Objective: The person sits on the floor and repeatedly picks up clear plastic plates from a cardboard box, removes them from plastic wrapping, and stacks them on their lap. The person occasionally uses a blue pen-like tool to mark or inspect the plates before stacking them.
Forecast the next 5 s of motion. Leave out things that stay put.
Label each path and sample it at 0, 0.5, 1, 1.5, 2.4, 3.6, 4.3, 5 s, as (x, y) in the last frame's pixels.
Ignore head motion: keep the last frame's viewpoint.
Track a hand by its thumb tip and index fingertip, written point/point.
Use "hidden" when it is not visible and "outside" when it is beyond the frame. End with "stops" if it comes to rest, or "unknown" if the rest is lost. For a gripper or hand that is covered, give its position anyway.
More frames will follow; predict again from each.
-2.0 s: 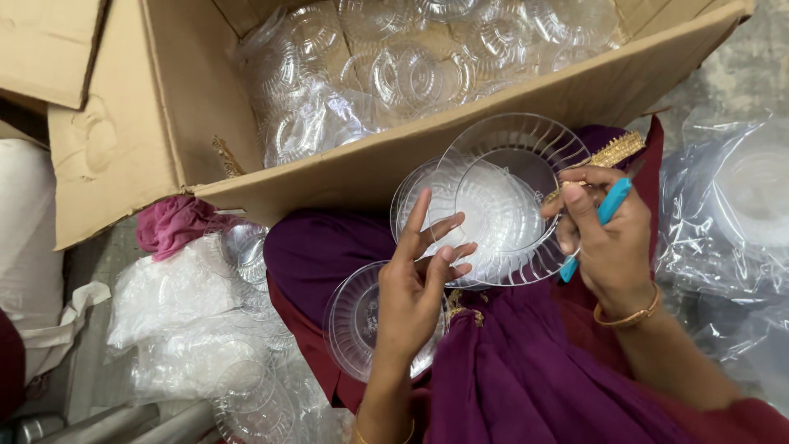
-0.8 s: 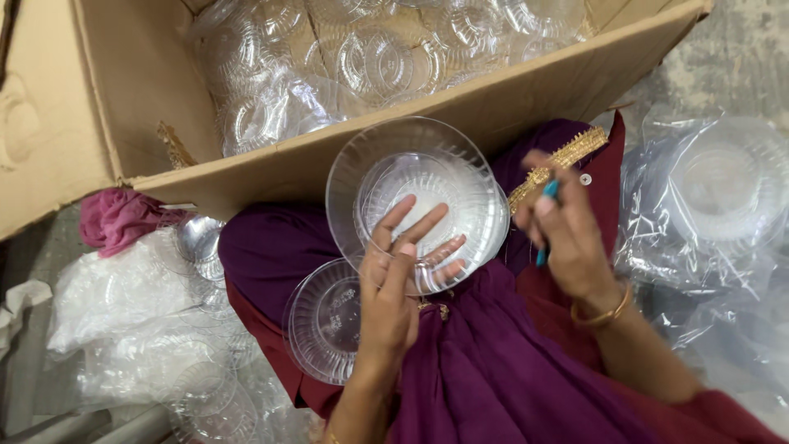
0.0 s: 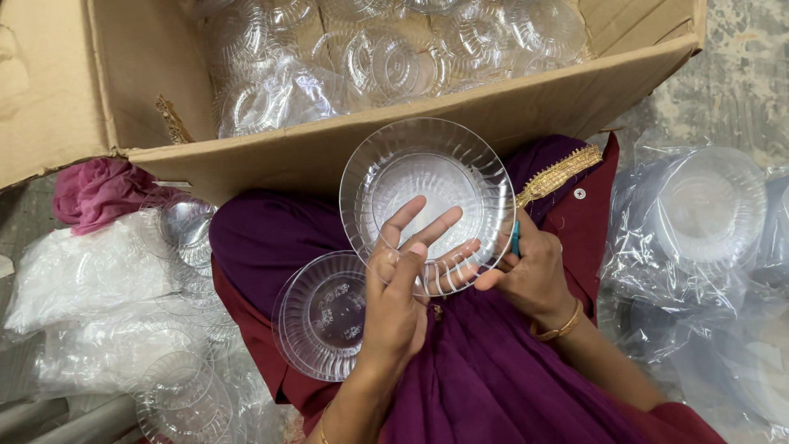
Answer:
blue pen-like cutter: (514, 238) (510, 232) (483, 251) (510, 223) (577, 221) (569, 225) (635, 190) (527, 247)
clear plastic plate: (427, 207) (424, 203) (407, 201) (422, 203) (430, 214) hidden hidden hidden
clear plastic plate: (337, 316) (337, 316) (337, 316) (337, 316) (337, 316) (486, 201) hidden hidden
clear plastic plate: hidden hidden hidden hidden hidden (336, 320) (439, 174) (422, 195)
left hand: (419, 242)/(422, 201) (420, 237)/(421, 198) (413, 235)/(404, 195) (419, 234)/(418, 197) (385, 227)/(345, 195) (311, 268)/(302, 263) (415, 226)/(429, 210) (394, 217)/(351, 179)
right hand: (477, 282)/(490, 217) (466, 286)/(500, 231) (458, 269)/(478, 247) (468, 269)/(491, 221) (547, 210)/(557, 226) (557, 182)/(543, 178) (618, 188)/(616, 178) (503, 249)/(505, 259)

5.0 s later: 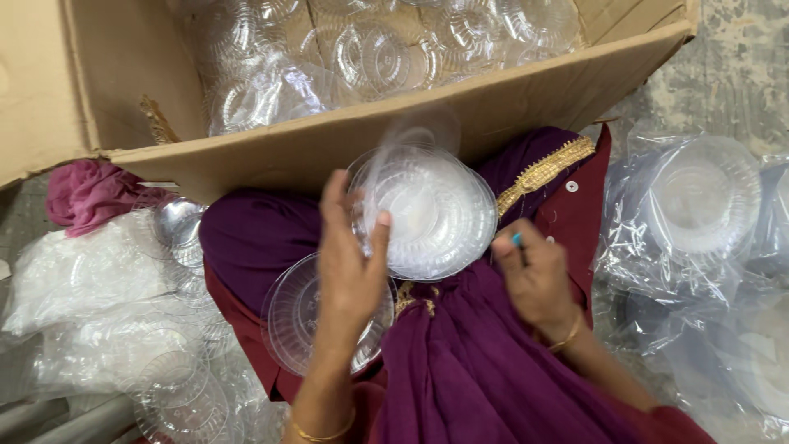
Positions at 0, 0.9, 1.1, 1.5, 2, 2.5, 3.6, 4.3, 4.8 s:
blue pen-like cutter: (518, 242) (510, 249) (539, 242) (556, 240) (521, 245) (527, 234) (516, 230) (499, 243) (503, 231)
clear plastic plate: (328, 314) (408, 244) (438, 215) (456, 190) (422, 186) (433, 197) (435, 198) (423, 194) (425, 191)
left hand: (382, 214)/(338, 176) (331, 226)/(337, 203) (357, 230)/(358, 187) (392, 242)/(365, 179) (412, 228)/(403, 182) (421, 230)/(416, 192) (431, 231)/(422, 197) (430, 228)/(412, 194) (434, 226)/(413, 189)
right hand: (494, 244)/(496, 254) (475, 231)/(462, 222) (507, 214)/(493, 210) (545, 196)/(515, 198) (498, 216)/(483, 207) (520, 224)/(508, 220) (473, 273)/(506, 232) (462, 258)/(491, 234) (457, 260)/(495, 228)

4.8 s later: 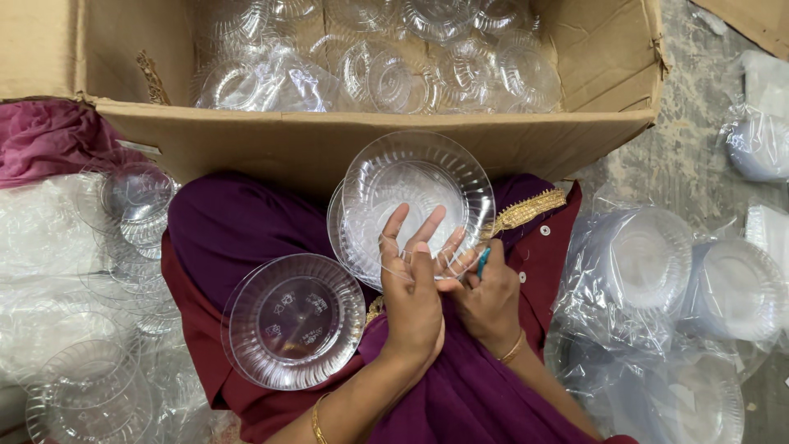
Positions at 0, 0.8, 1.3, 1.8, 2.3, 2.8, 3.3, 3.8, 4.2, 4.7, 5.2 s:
blue pen-like cutter: (482, 261) (493, 254) (471, 258) (461, 255) (462, 278) (467, 253) (459, 244) (485, 223) (482, 193) (482, 199) (448, 221)
clear plastic plate: (418, 210) (419, 219) (403, 218) (392, 213) (393, 219) (391, 237) (386, 218) (345, 113) (380, 125) (388, 147) (369, 170)
left hand: (422, 244)/(405, 206) (419, 250)/(421, 226) (404, 248)/(403, 224) (396, 248)/(392, 222) (396, 251)/(393, 225) (364, 259)/(371, 228) (394, 240)/(382, 208) (361, 167)/(355, 118) (391, 186)/(390, 134) (394, 196)/(394, 150) (377, 212)/(375, 174)
right hand: (437, 283)/(472, 258) (459, 283)/(479, 244) (434, 278)/(458, 253) (427, 277)/(453, 253) (436, 271)/(447, 246) (444, 252)/(441, 238) (432, 231)/(423, 230) (480, 205)/(465, 205) (414, 243)/(461, 183) (421, 246)/(455, 178) (409, 251)/(433, 215)

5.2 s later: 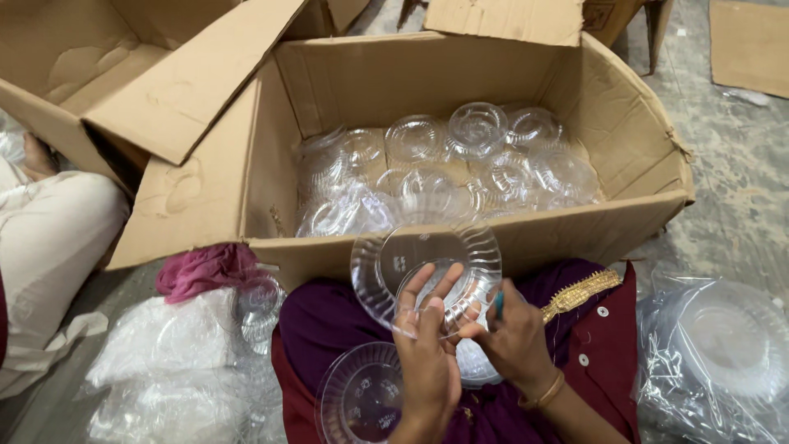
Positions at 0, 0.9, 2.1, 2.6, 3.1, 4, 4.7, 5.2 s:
blue pen-like cutter: (498, 305) (531, 301) (492, 320) (575, 318) (569, 330) (557, 328) (530, 320) (524, 323)
clear plastic plate: (425, 268) (459, 314) hidden hidden hidden hidden hidden hidden
clear plastic plate: hidden (372, 363) (523, 348) (523, 356) stops
clear plastic plate: hidden hidden (381, 360) (488, 276) (485, 281) (492, 394) (454, 279) (449, 269)
left hand: (434, 300)/(430, 270) (361, 367)/(360, 336) (385, 329)/(395, 298) (421, 293)/(411, 256) (410, 293)/(405, 282) (453, 312)/(461, 295) (465, 333)/(431, 264) (467, 314)/(435, 265)
right hand: (464, 333)/(485, 301) (507, 299)/(509, 306) (466, 317)/(465, 314) (545, 287)/(567, 245) (541, 298)/(566, 247) (523, 330)/(498, 294) (503, 291)/(514, 244) (493, 296)/(511, 243)

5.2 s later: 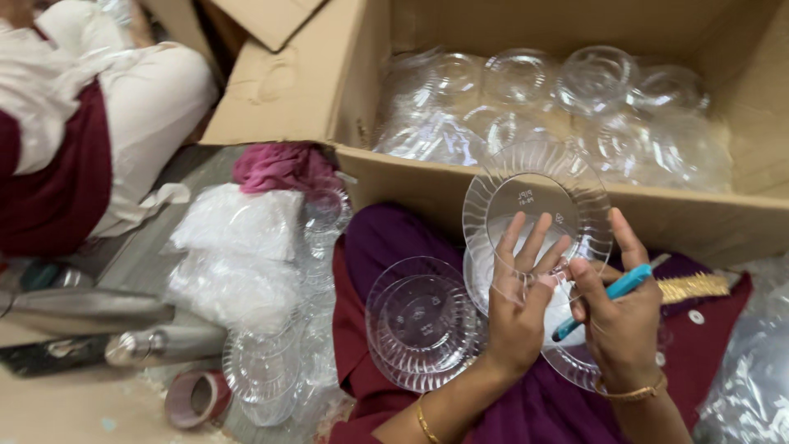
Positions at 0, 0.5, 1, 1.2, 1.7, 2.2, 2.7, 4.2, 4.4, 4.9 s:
blue pen-like cutter: (603, 301) (569, 305) (571, 271) (557, 257) (586, 265) (579, 266) (552, 262) (589, 276) (599, 271) (583, 278)
clear plastic plate: (536, 224) (477, 220) (448, 200) (464, 208) (500, 216) (505, 206) (482, 220) (496, 210) (508, 218) (502, 212)
left hand: (548, 275)/(523, 216) (466, 235)/(459, 201) (436, 234)/(429, 198) (448, 242)/(444, 203) (477, 246)/(478, 211) (481, 238)/(483, 205) (468, 242)/(459, 212) (498, 256)/(500, 222) (511, 261)/(514, 226) (507, 254)/(510, 222)
right hand: (577, 265)/(613, 214) (535, 284)/(562, 219) (514, 292)/(555, 268) (489, 306)/(551, 268) (513, 308)/(558, 245) (519, 290)/(565, 263) (493, 296)/(544, 255) (539, 297)/(578, 278) (535, 312)/(588, 275) (537, 298)/(565, 271)

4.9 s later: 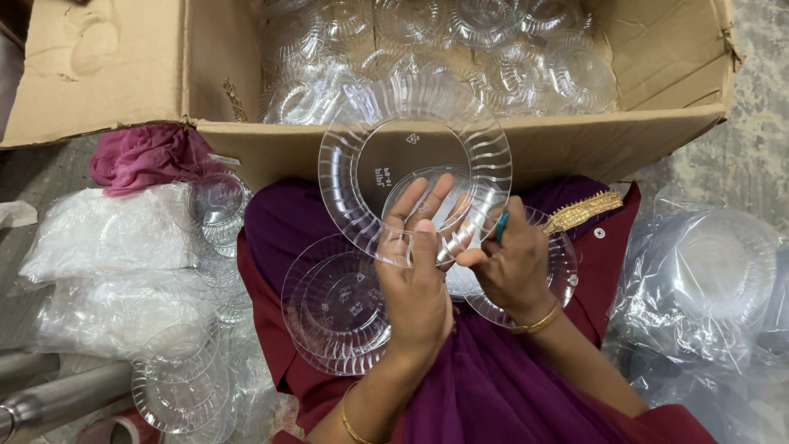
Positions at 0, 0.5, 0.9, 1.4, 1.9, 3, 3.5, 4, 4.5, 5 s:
blue pen-like cutter: (502, 227) (523, 236) (579, 232) (697, 245) (583, 224) (566, 248) (554, 234) (545, 250) (590, 245) (598, 279)
clear plastic plate: (518, 269) (518, 269) (521, 269) (597, 248) hidden hidden hidden hidden hidden hidden
clear plastic plate: (414, 173) (428, 162) (458, 228) hidden hidden hidden hidden hidden hidden hidden
clear plastic plate: (349, 305) (349, 305) (345, 294) (359, 252) (412, 220) (500, 205) (451, 227) hidden hidden hidden
clear plastic plate: hidden hidden hidden hidden (355, 315) (353, 308) (337, 305) (465, 232) (530, 182) (443, 314)
left hand: (423, 220)/(422, 183) (440, 209)/(438, 171) (324, 249)/(318, 235) (323, 201)/(335, 201) (348, 189)/(362, 172) (353, 264)/(347, 238) (304, 242)/(308, 234) (407, 205)/(412, 168) (449, 235)/(434, 183) (427, 225)/(435, 220)
right hand: (461, 259)/(485, 221) (508, 221)/(513, 199) (540, 225)/(566, 197) (655, 233)/(664, 236) (554, 205)/(563, 195) (546, 210)/(539, 198) (525, 226)/(531, 216) (520, 216)/(510, 205) (591, 197)/(612, 164) (606, 268)/(573, 235)

